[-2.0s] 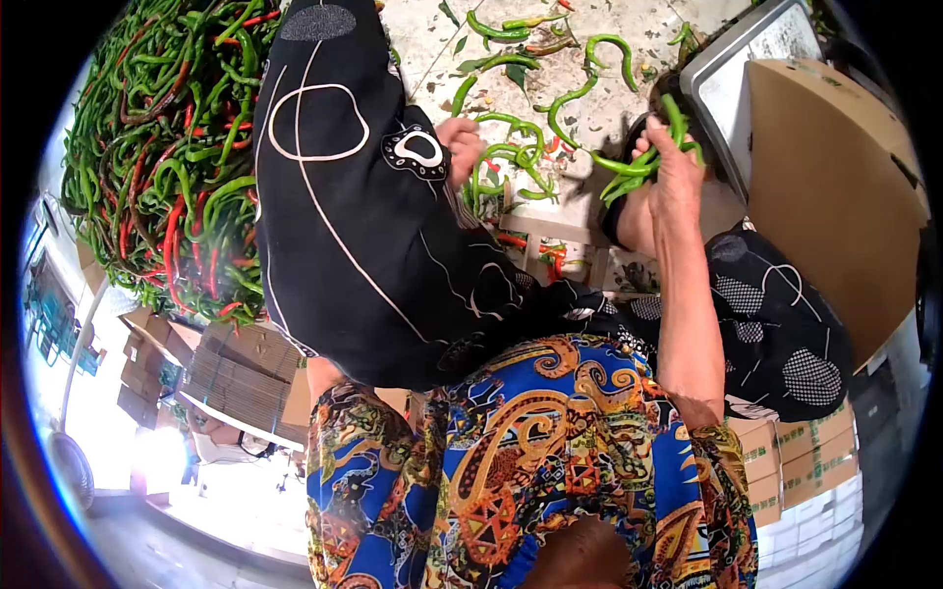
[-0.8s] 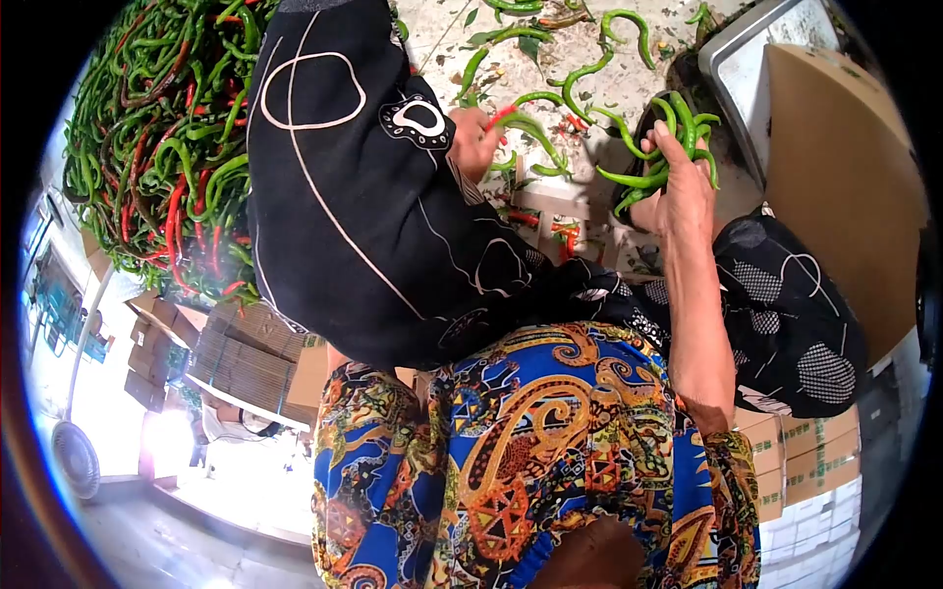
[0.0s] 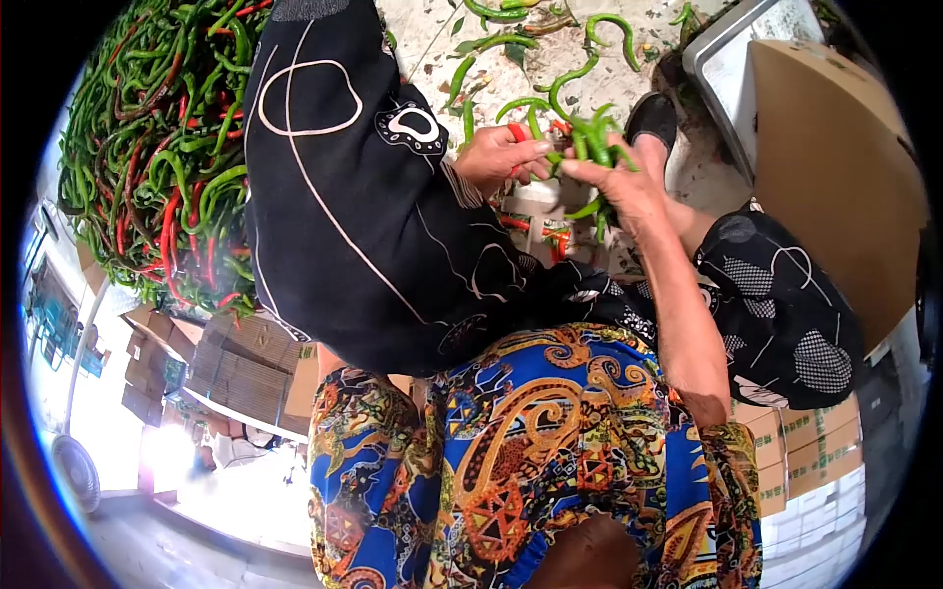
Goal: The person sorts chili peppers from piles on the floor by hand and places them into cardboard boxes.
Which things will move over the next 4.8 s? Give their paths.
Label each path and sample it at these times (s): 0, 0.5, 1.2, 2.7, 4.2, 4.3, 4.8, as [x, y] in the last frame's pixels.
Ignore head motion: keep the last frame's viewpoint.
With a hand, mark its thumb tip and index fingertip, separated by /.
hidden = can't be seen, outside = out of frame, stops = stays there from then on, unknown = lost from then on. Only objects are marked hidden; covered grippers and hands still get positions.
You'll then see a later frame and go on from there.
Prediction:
bunch of green chilies: [592, 159] [609, 154] [644, 153] [647, 109] [829, 400] [826, 406] [801, 404]
small red chili: [517, 133] [455, 139] outside stops
left hand: [544, 143]/[547, 151] [472, 137]/[457, 123] [562, 151]/[574, 118] outside [613, 212]/[619, 192] [636, 228]/[646, 204] [832, 391]/[849, 365]
right hand: [567, 166]/[576, 139] [609, 139]/[604, 125] [638, 137]/[655, 130] [662, 102]/[646, 81] [843, 410]/[853, 374] [838, 412]/[844, 391] [816, 407]/[816, 377]

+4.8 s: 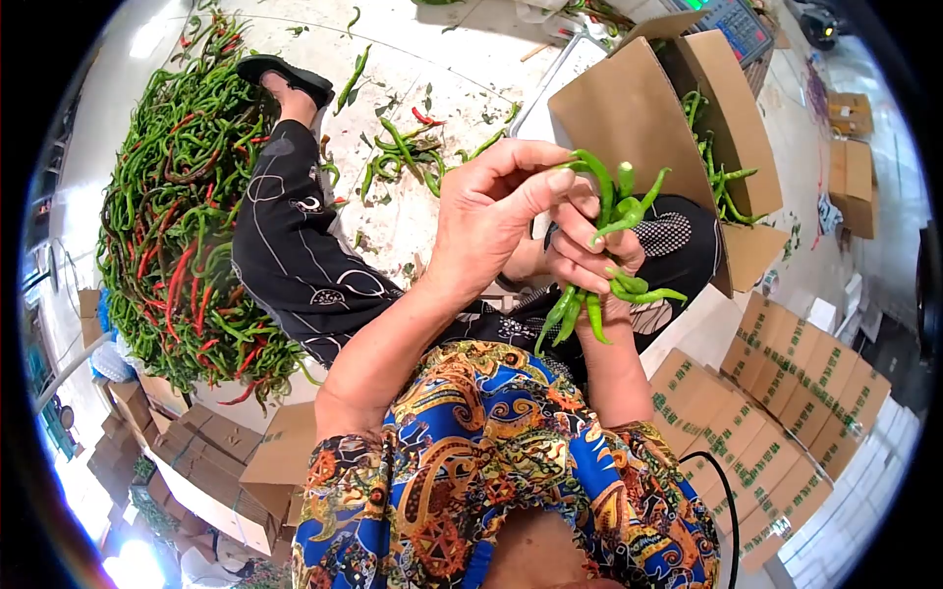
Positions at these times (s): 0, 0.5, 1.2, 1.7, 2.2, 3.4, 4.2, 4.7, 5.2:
bunch of green chilies: [609, 243] [570, 243] [562, 232] [574, 186] [549, 210] [663, 209] hidden hidden hidden
long green chili: [597, 184] [493, 118] [479, 30] hidden hidden hidden hidden hidden hidden
handful of green chili scraps: [404, 153] [404, 153] [404, 153] [404, 153] [404, 153] [404, 153] [413, 139] [438, 156] [432, 94]
left hand: [565, 178]/[571, 159] [403, 84]/[407, 85] outside [499, 128]/[501, 120] [486, 210]/[503, 199] outside [396, 130]/[391, 129] [447, 166]/[433, 147] [434, 106]/[430, 110]
right hand: [623, 232]/[598, 212] [568, 225]/[510, 177] [552, 215]/[527, 188] [553, 186]/[570, 165] [586, 187]/[548, 156] [699, 213]/[696, 199] [466, 193]/[486, 171] [445, 188]/[453, 172] [431, 166]/[439, 140]

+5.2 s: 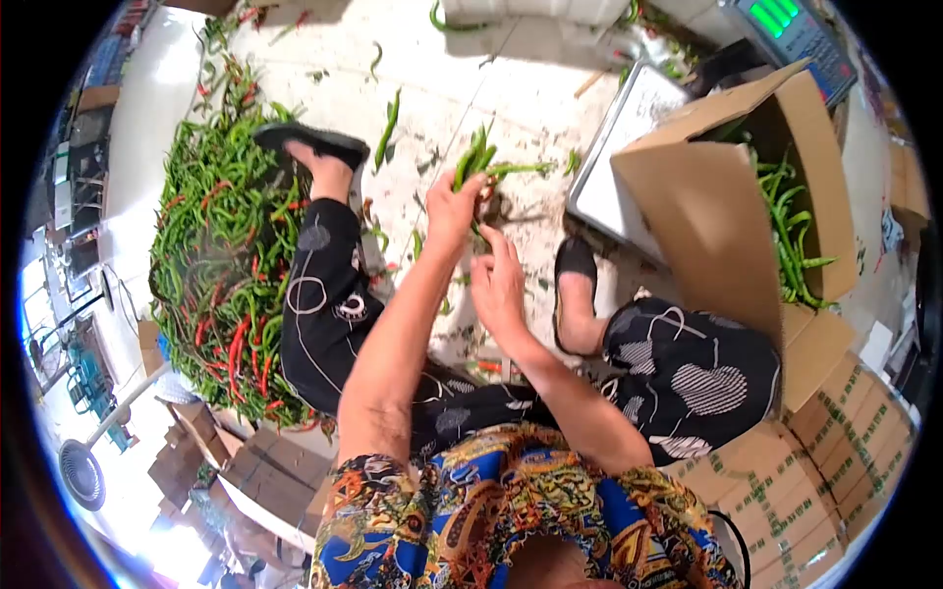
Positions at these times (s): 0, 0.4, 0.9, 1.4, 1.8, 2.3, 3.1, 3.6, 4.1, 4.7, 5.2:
clump of green and red chilies: hidden hidden hidden hidden hidden hidden [299, 375] [299, 375] [299, 375] [303, 371] [319, 371]
left hand: [481, 176]/[477, 177] outside [321, 340]/[329, 339] [394, 370]/[399, 369] [400, 370]/[403, 368] [405, 376]/[408, 372] [434, 426]/[432, 418] [358, 439]/[360, 433] [289, 427]/[298, 418] [306, 411]/[313, 398] [339, 405]/[346, 391]
right hand: [483, 258]/[489, 226] [491, 316]/[490, 291] [817, 391]/[828, 373] [763, 331]/[768, 293] [810, 275]/[821, 247] [786, 293]/[789, 266] [784, 204]/[780, 168] [668, 334]/[649, 290] [569, 321]/[557, 301] [565, 313]/[555, 294] [560, 318]/[547, 299]

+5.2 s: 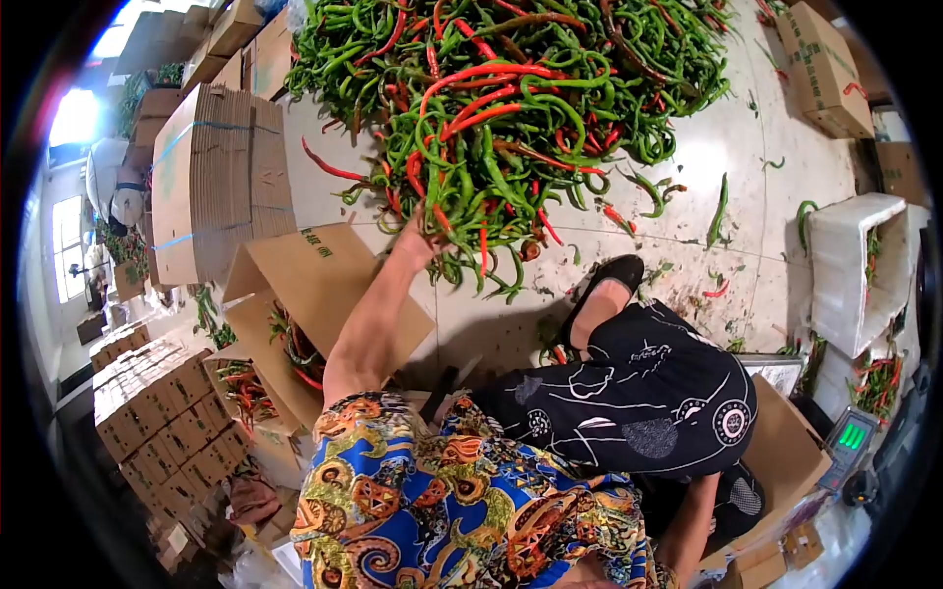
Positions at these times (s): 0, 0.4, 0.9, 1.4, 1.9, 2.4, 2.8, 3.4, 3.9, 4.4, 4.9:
clump of green and red chilies: [483, 177] [486, 174] [526, 191] [525, 189] [558, 207] [560, 228] stops
bunch of red chilies: [480, 110] [485, 111] [510, 133] [499, 140] [529, 172] [560, 198] [560, 198] [560, 198] [547, 175] [602, 164] [623, 126]
left hand: [418, 206]/[435, 205] [425, 178]/[447, 180] [479, 201]/[506, 206] [505, 207]/[524, 210] [562, 260]/[581, 264] [530, 230]/[523, 209] [468, 203]/[474, 188] [548, 233]/[563, 226] [553, 199]/[523, 195] [627, 165]/[621, 159] [623, 157]/[613, 144]
right hand: [698, 412]/[702, 395] [691, 420]/[694, 402] [675, 453]/[686, 435] [668, 429]/[676, 412] [717, 409]/[721, 395] [633, 368]/[634, 349] [640, 354]/[634, 335] [639, 354]/[631, 337] [641, 357]/[633, 339] [658, 369]/[646, 348] [672, 373]/[657, 349]

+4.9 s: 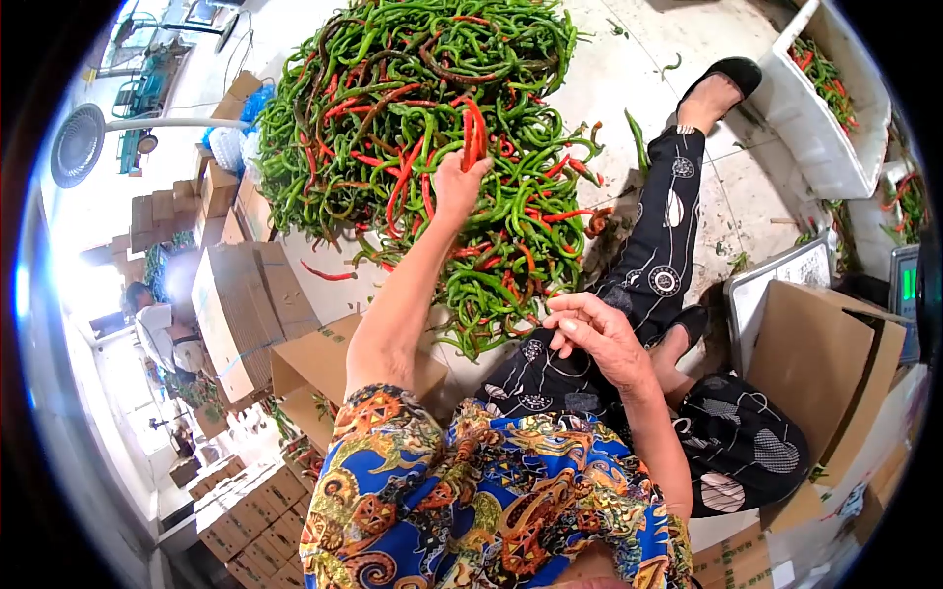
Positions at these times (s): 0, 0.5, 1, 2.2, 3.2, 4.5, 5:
bunch of red chilies: [471, 140] [518, 173] hidden hidden hidden hidden hidden
straight red chili: hidden hidden hidden [572, 206] [681, 246] [677, 249] [698, 276]
red chili with green end: hidden hidden hidden hidden [578, 166] [576, 186] [564, 117]
left hand: [488, 163]/[479, 157] [535, 198]/[542, 183] [731, 53]/[723, 40] [581, 209]/[589, 201] [555, 174]/[550, 167] [553, 194]/[548, 184] [543, 140]/[537, 136]
right hand: [567, 320]/[552, 305] [574, 327]/[558, 310] [601, 323]/[584, 306] [590, 258]/[607, 224] [640, 253]/[633, 249] [628, 259]/[620, 251] [652, 280]/[644, 269]

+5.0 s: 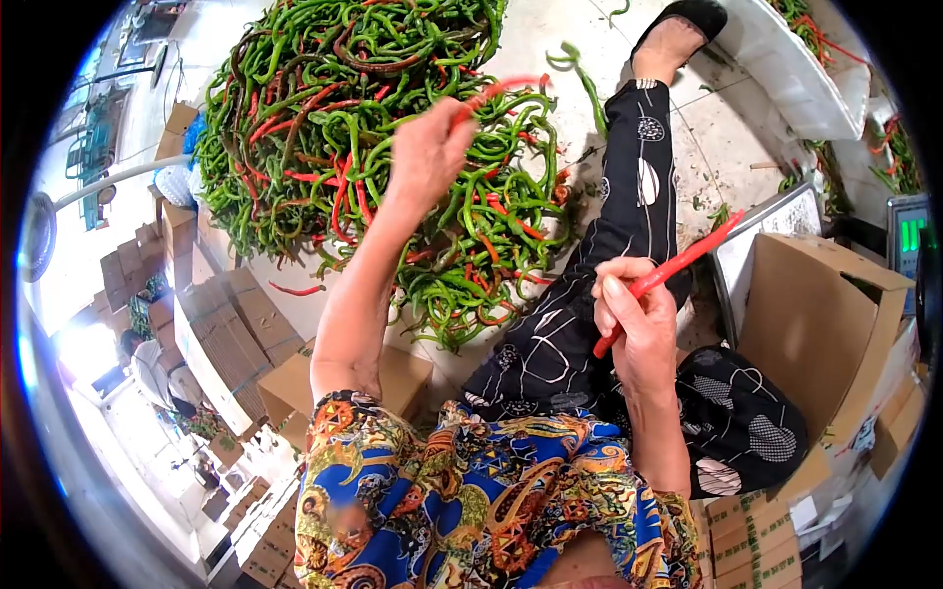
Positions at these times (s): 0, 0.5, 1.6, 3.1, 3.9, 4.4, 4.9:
straight red chili: [670, 269] [678, 270] [704, 295] [861, 176] hidden hidden hidden
red chili with green end: [489, 93] [557, 133] [570, 209] [805, 177] hidden hidden hidden
hooked dark green chili: hidden hidden [667, 278] [714, 290] [617, 316] [521, 292] [599, 278]
long curved red chili: [362, 199] [362, 199] [362, 199] hidden [375, 226] [422, 174] [657, 197]
left hand: [470, 125]/[463, 121] [552, 159]/[542, 157] [543, 221]/[556, 212] [866, 186]/[847, 184] [369, 228]/[361, 224] [437, 265]/[422, 257] [393, 175]/[392, 163]
right hand: [613, 281]/[604, 267] [621, 284]/[610, 272] [668, 284]/[644, 268] [729, 284]/[705, 266] [627, 299]/[612, 297] [512, 262]/[487, 246] [628, 240]/[596, 235]

